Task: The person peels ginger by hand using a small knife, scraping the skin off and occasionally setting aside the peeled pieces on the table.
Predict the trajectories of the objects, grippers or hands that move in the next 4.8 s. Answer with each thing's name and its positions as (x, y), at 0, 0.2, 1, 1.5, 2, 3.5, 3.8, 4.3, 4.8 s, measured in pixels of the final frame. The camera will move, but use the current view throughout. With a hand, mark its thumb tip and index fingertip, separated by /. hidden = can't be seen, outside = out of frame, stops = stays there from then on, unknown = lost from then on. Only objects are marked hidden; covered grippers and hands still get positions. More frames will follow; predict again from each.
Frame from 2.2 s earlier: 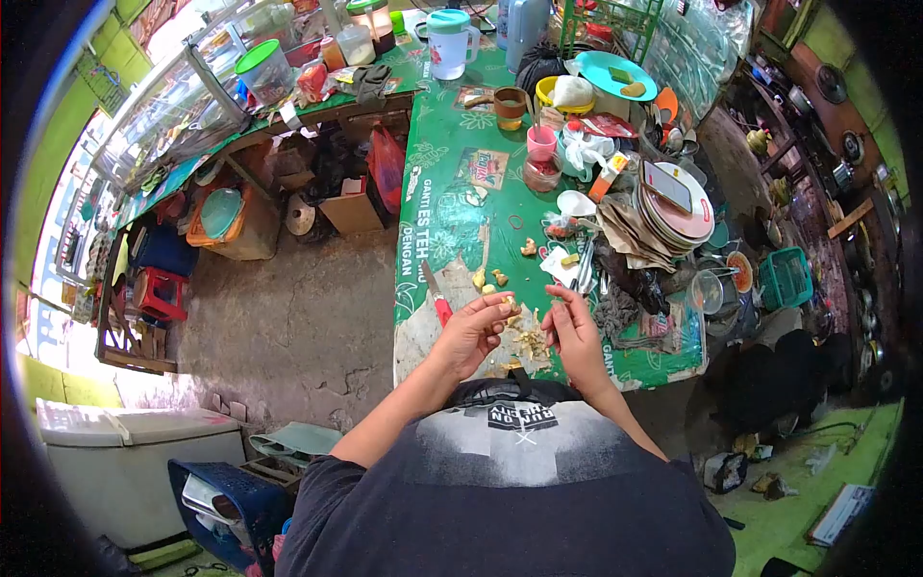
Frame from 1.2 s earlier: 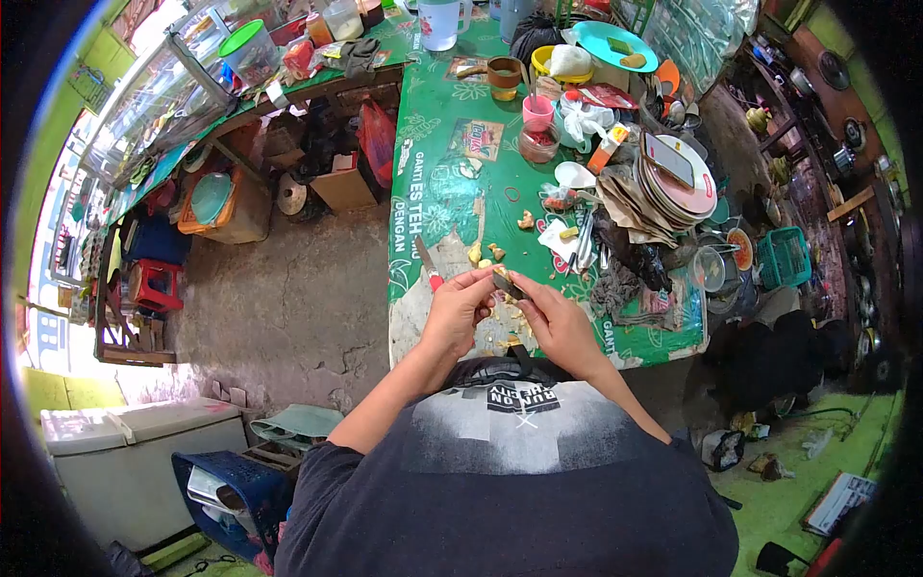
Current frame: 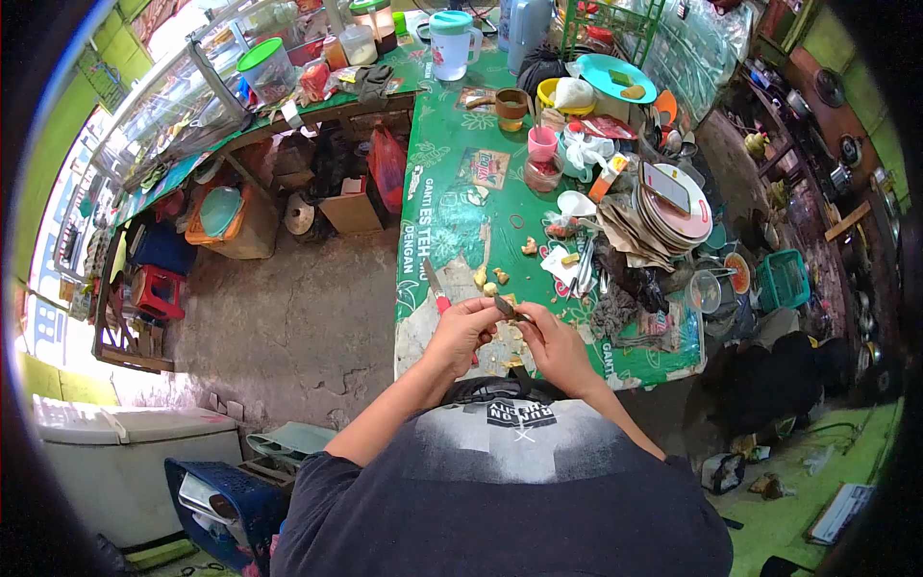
small paring knife: (512, 313) (509, 312) (536, 307) (512, 314) (515, 314) (512, 316) (512, 315) (515, 317) (527, 318)
left hand: (502, 310)/(504, 307) (498, 308)/(501, 307) (499, 297)/(506, 288) (492, 297)/(500, 293) (499, 307)/(507, 303) (495, 306)/(506, 299) (496, 309)/(506, 304) (501, 309)/(510, 300) (495, 309)/(504, 295)
right hand: (523, 328)/(522, 306) (520, 325)/(516, 307) (538, 298)/(529, 289) (520, 327)/(514, 301) (521, 325)/(519, 306) (520, 328)/(515, 301) (521, 327)/(513, 304) (522, 328)/(518, 307) (529, 309)/(520, 301)

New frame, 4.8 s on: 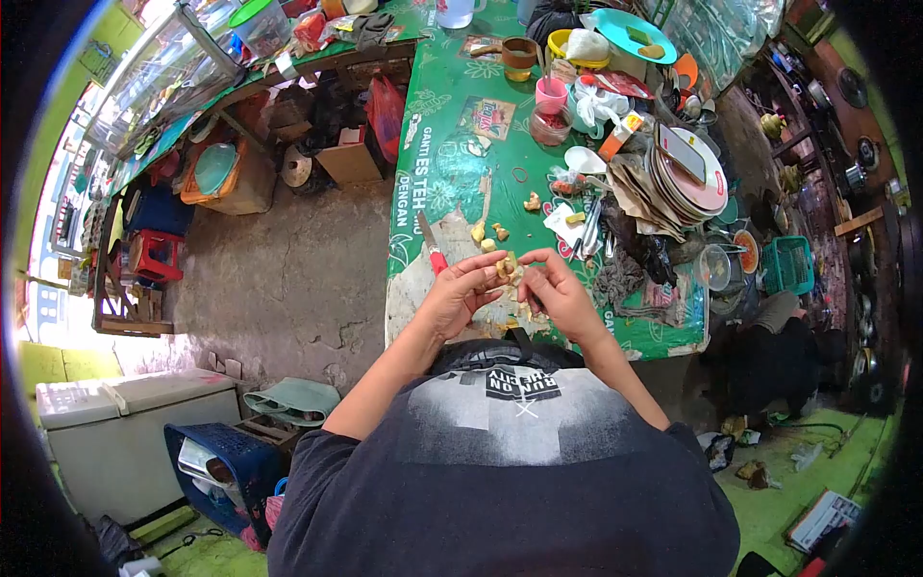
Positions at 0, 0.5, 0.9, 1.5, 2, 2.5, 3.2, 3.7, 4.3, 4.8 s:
small paring knife: (525, 281) (501, 274) (501, 274) (504, 276) (501, 274) (517, 273) (500, 276) (504, 276) stops
left hand: (491, 270)/(502, 254) (484, 263)/(495, 251) (487, 270)/(499, 262) (493, 277)/(502, 269) (489, 273)/(497, 263) (482, 266)/(492, 249) (484, 267)/(497, 259) (489, 275)/(500, 268) (488, 273)/(493, 256) (490, 276)/(487, 265)
right hand: (528, 271)/(519, 263) (513, 291)/(505, 261) (513, 288)/(506, 267) (513, 288)/(507, 271) (511, 288)/(500, 269) (522, 271)/(511, 259) (511, 290)/(506, 265) stops

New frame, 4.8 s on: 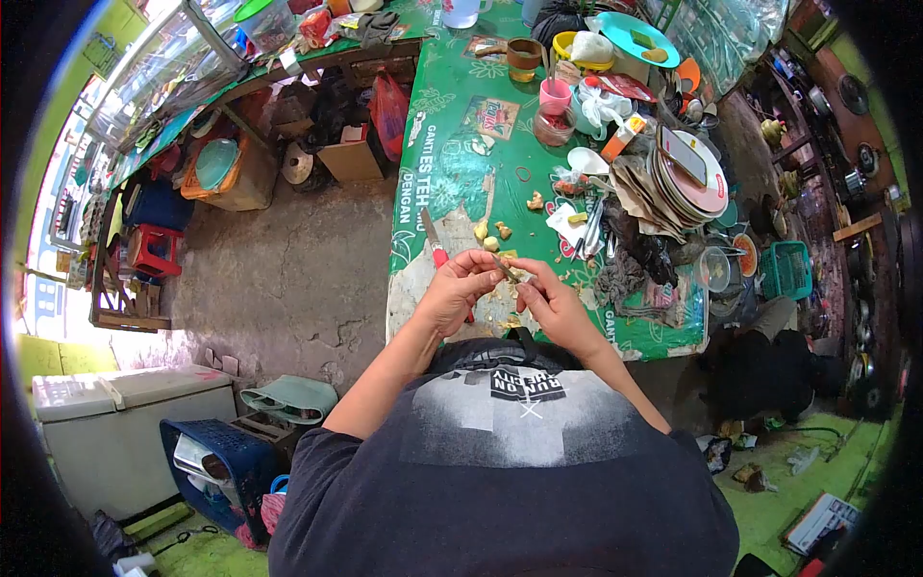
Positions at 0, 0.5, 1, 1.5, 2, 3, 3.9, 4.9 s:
small paring knife: (512, 276) (527, 286) (509, 276) (522, 291) (515, 280) (572, 205) hidden (513, 280)
knobby ginger piece: (535, 202) (535, 202) (535, 202) (535, 202) (535, 202) (535, 202) (497, 264) (509, 260)
left hand: (494, 272)/(491, 261) (497, 273)/(491, 253) (498, 279)/(493, 257) (498, 279)/(490, 258) (496, 284)/(490, 269) (510, 218)/(499, 208) (492, 262)/(499, 262) (492, 264)/(504, 253)
right hand: (520, 290)/(511, 265) (532, 277)/(519, 259) (522, 291)/(511, 266) (527, 282)/(511, 268) (529, 286)/(513, 278) (577, 219)/(582, 213) (507, 253)/(512, 250) (525, 297)/(519, 265)

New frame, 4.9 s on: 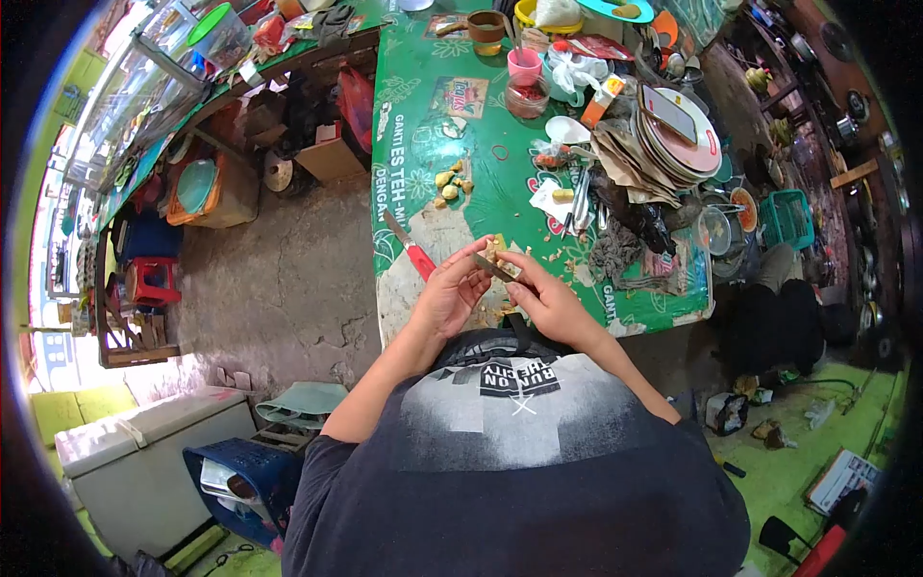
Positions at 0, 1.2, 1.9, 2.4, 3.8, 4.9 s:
small paring knife: (498, 271) (500, 266) (507, 281) (515, 292) (552, 279) (556, 282)
knobby ginger piece: (493, 248) (491, 267) (505, 287) (521, 293) (525, 266) (537, 276)
left hand: (474, 256)/(486, 242) (483, 256)/(494, 250) (493, 283)/(502, 282) (506, 300)/(513, 294) (527, 274)/(530, 264) (533, 284)/(540, 271)
right hand: (512, 288)/(502, 254) (515, 282)/(509, 249) (521, 296)/(520, 273) (533, 309)/(526, 286) (566, 292)/(554, 269) (572, 293)/(558, 263)

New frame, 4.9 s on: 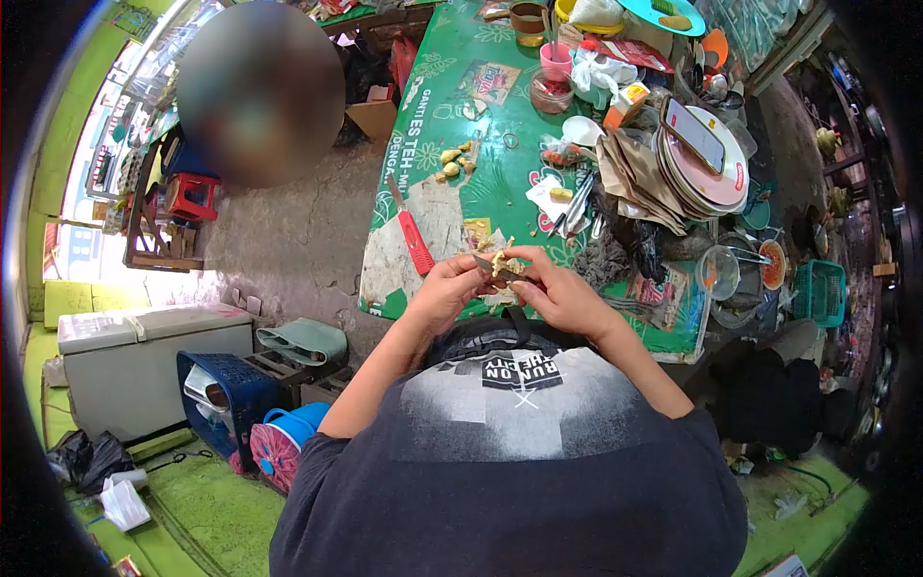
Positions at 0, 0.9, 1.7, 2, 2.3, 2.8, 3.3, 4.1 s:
small paring knife: (505, 273) (506, 278) (507, 258) (506, 251) (493, 277) (486, 287) (460, 288) (431, 256)
knobby ginger piece: (498, 264) (495, 273) (497, 272) (485, 256) (479, 255) (473, 264) (452, 267) (431, 241)
left hand: (485, 269)/(499, 259) (482, 270)/(498, 267) (484, 272)/(496, 270) (474, 258)/(485, 254) (466, 259)/(478, 248) (468, 268)/(476, 256) (444, 269)/(457, 259) (423, 255)/(441, 232)
right hand: (518, 287)/(512, 255) (520, 293)/(513, 261) (522, 265)/(508, 260) (521, 271)/(511, 248) (504, 295)/(497, 260) (500, 310)/(491, 271) (473, 313)/(467, 276) (439, 280)/(442, 250)

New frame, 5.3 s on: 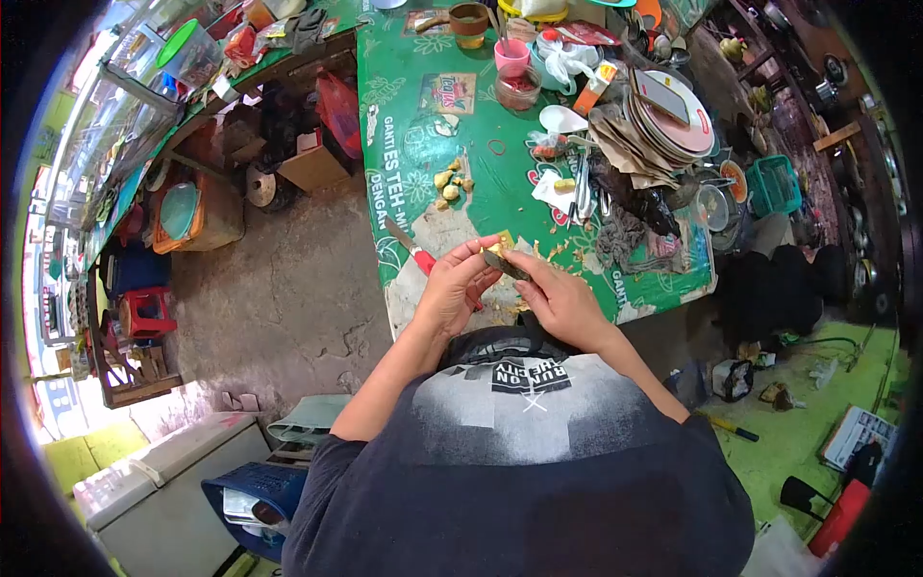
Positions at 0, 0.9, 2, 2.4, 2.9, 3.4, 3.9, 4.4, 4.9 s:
small paring knife: (506, 265) (539, 298) (549, 292) (542, 260) (528, 261) (528, 269) (552, 269) (532, 274) (533, 274)
knobby ginger piece: (496, 250) (520, 283) (540, 287) (524, 257) (510, 250) (512, 261) stops
left hand: (487, 252)/(492, 237) (527, 299)/(529, 275) (533, 289)/(541, 276) (516, 260)/(523, 246) (500, 249)/(509, 234) (509, 264)/(517, 246) (510, 267)/(519, 253) (501, 255)/(510, 238) (507, 259)/(515, 247)
right hand: (523, 286)/(513, 250) (547, 319)/(544, 287) (554, 309)/(553, 276) (549, 263)/(535, 247) (538, 279)/(528, 242) (538, 288)/(530, 256) (557, 265)/(539, 251) (542, 292)/(535, 256) (548, 294)/(536, 260)

